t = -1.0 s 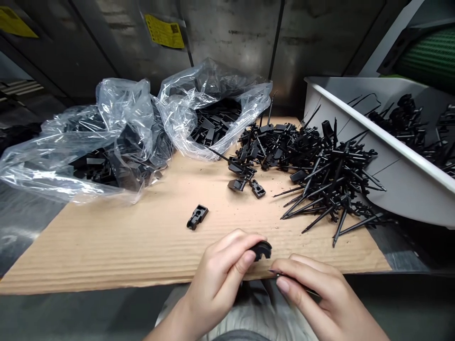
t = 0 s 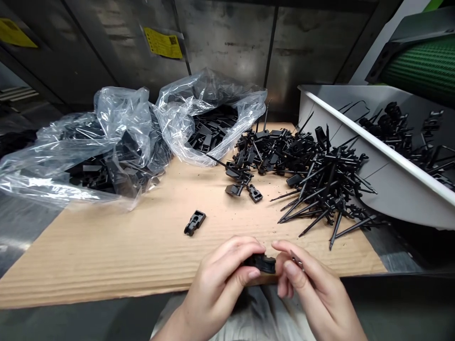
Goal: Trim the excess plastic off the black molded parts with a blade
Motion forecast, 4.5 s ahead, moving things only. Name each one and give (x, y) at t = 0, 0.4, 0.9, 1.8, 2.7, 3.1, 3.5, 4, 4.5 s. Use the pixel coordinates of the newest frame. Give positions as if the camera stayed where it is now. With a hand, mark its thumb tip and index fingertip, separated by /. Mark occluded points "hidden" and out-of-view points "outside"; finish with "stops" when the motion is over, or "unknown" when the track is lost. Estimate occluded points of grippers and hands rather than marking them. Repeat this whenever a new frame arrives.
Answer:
small trimming blade: (296, 261) (291, 253) (278, 264) (276, 270) (276, 269) (276, 267) (274, 267) (274, 267) (274, 271)
left hand: (255, 269)/(269, 254) (273, 281)/(279, 281) (270, 274)/(266, 273) (262, 271)/(272, 263) (262, 272)/(275, 270) (261, 271)/(272, 265) (262, 273)/(275, 274) (263, 271)/(275, 269) (263, 274)/(279, 273)
right hand: (284, 263)/(272, 250) (276, 251)/(261, 244) (280, 269)/(265, 264) (280, 277)/(266, 275) (282, 277)/(265, 275) (283, 265)/(275, 282) (279, 263)/(273, 282) (278, 263)/(271, 281) (278, 262)/(285, 294)

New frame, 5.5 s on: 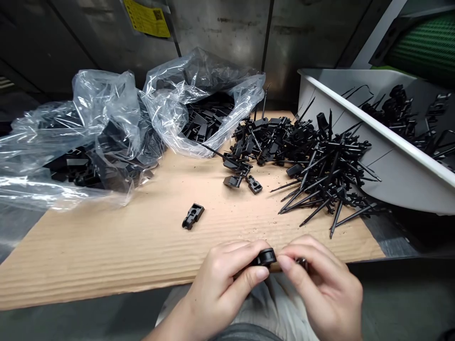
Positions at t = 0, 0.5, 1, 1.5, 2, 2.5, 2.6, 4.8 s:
black molded clip with rounded end: (193, 216) (193, 216) (193, 216) (193, 216) (193, 216) (193, 216) (193, 216) (259, 256)
small trimming blade: (301, 262) (309, 277) (309, 279) (299, 259) (279, 261) (279, 261) (279, 262) (283, 264)
left hand: (269, 267)/(280, 264) (266, 266)/(280, 258) (270, 266)/(276, 271) (263, 265)/(283, 255) (260, 263)/(280, 254) (263, 263)/(281, 258) (262, 264)/(280, 259) (260, 261)/(268, 252)
right hand: (283, 258)/(277, 263) (288, 272)/(280, 266) (291, 266)/(284, 261) (300, 270)/(282, 241) (279, 268)/(268, 264) (280, 268)/(268, 264) (281, 271)/(269, 268) (284, 276)/(275, 272)

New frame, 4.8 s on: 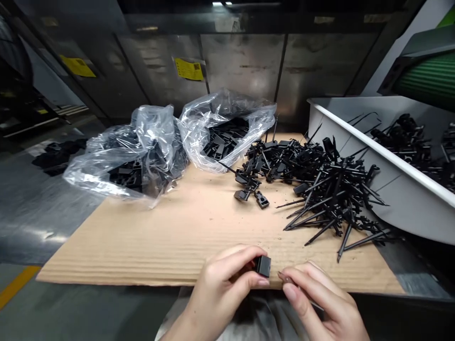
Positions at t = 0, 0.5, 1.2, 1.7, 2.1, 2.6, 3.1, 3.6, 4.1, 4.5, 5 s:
black molded clip with rounded end: (262, 265) (263, 265) (264, 265) (264, 256) (265, 265) (266, 266) (266, 262) (258, 291) (256, 258) stops
small trimming blade: (285, 278) (275, 277) (275, 268) (268, 285) (284, 270) (276, 271) (288, 277) (292, 265) (297, 270) (275, 269) (273, 268)
left hand: (262, 271)/(270, 263) (259, 270)/(270, 260) (261, 273)/(269, 260) (259, 266)/(269, 255) (258, 269)/(273, 260) (261, 271)/(273, 260) (262, 268)/(273, 257) (263, 299)/(276, 287) (257, 265)/(261, 244) (260, 270)/(270, 264) (261, 269)/(271, 265)
right hand: (286, 291)/(276, 285) (280, 288)/(270, 281) (283, 271)/(275, 283) (278, 278)/(274, 301) (291, 269)/(285, 287) (284, 273)/(276, 287) (291, 273)/(286, 292) (276, 259)/(278, 268) (297, 280)/(290, 262) (284, 279)/(273, 271) (282, 279)/(272, 269)

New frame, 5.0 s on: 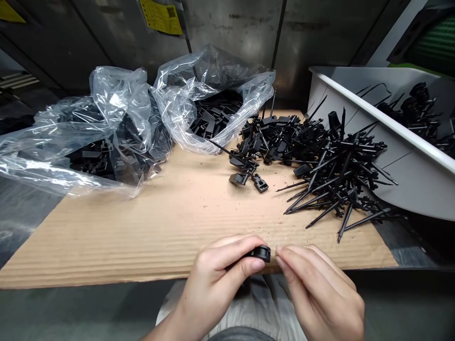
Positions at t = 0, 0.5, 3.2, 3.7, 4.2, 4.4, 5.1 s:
small trimming blade: (275, 256) (274, 267) hidden hidden hidden hidden hidden
black plastic runner sprue: hidden hidden hidden hidden hidden (270, 292) (288, 245)
flat black lever with square hole: hidden hidden hidden hidden (295, 194) (270, 201) (205, 221)
black molded clip with rounded end: hidden hidden hidden hidden hidden (305, 312) (246, 251)
black molded block clip: hidden hidden hidden hidden (371, 277) (277, 320) (281, 265)
right hand: (285, 265)/(275, 258) (281, 271)/(271, 266) outside outside unknown

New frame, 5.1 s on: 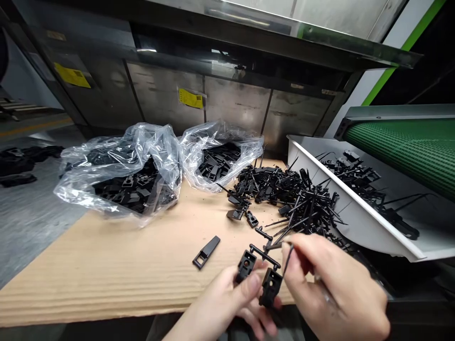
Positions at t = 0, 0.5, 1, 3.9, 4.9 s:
small trimming blade: (326, 294) (320, 325) hidden hidden (252, 285)
black plastic runner sprue: (274, 260) (287, 295) (388, 185) hidden hidden
black molded clip with rounded end: (246, 266) (258, 273) (258, 264) (235, 275) (238, 287)
black molded block clip: (270, 287) (242, 257) (279, 255) stops
left hand: (260, 274)/(274, 273) (264, 277)/(275, 286) (259, 274)/(263, 261) (232, 254)/(243, 274) (230, 260)/(239, 284)
right hand: (292, 250)/(284, 246) (286, 273)/(275, 271) (371, 199)/(376, 177) unknown

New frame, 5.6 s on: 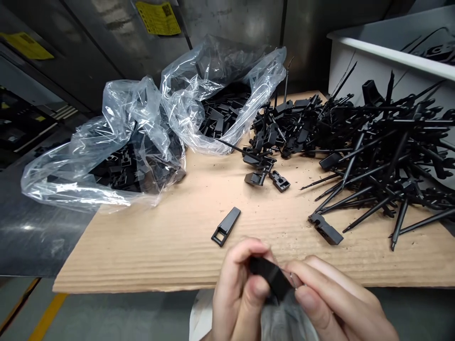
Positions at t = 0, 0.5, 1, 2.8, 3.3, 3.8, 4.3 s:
small trimming blade: hidden hidden (297, 273) hidden (312, 270) (305, 293) (306, 300)
black molded clip with rounded end: (270, 276) (275, 265) (276, 265) (288, 265) (287, 268) (288, 278) (291, 288)
left hand: (257, 275)/(265, 248) (270, 265)/(282, 262) (274, 273)/(287, 273) (300, 281)/(303, 257) (296, 276)/(303, 257) (291, 279)/(306, 269) (289, 281)/(308, 274)

